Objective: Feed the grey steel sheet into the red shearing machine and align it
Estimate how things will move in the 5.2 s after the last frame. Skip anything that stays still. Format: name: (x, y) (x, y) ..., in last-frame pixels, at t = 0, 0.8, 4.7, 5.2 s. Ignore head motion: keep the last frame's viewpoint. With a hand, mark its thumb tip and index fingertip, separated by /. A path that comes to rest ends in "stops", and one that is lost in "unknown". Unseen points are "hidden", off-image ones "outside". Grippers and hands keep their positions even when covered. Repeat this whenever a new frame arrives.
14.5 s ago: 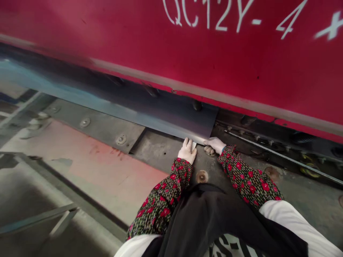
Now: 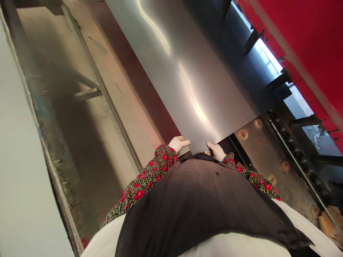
large grey steel sheet: (181, 64) (182, 63) hidden (173, 44)

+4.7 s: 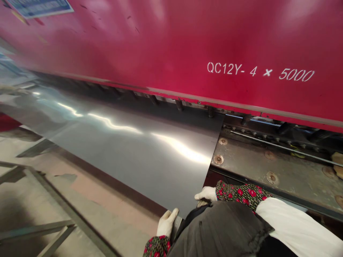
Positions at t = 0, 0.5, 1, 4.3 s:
large grey steel sheet: hidden (124, 141) (123, 143) (149, 131)

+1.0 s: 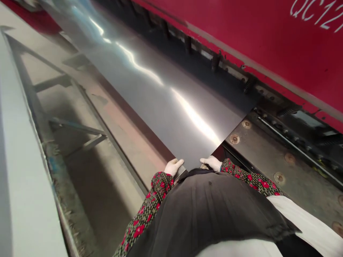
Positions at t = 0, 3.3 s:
large grey steel sheet: (150, 84) (176, 82)
left hand: (184, 159)/(181, 165) (201, 142)/(198, 144)
right hand: (201, 161)/(202, 167) (215, 137)/(217, 140)

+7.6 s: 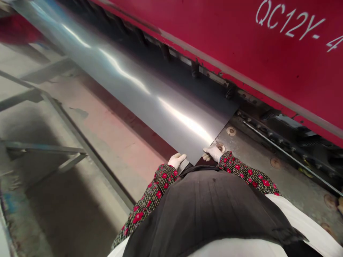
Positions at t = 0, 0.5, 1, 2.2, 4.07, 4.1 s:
large grey steel sheet: (137, 87) (138, 88) (143, 79) (161, 81) stops
right hand: (203, 147)/(204, 151) (202, 150)/(204, 154) (208, 142)/(210, 144) (213, 136)/(214, 139) stops

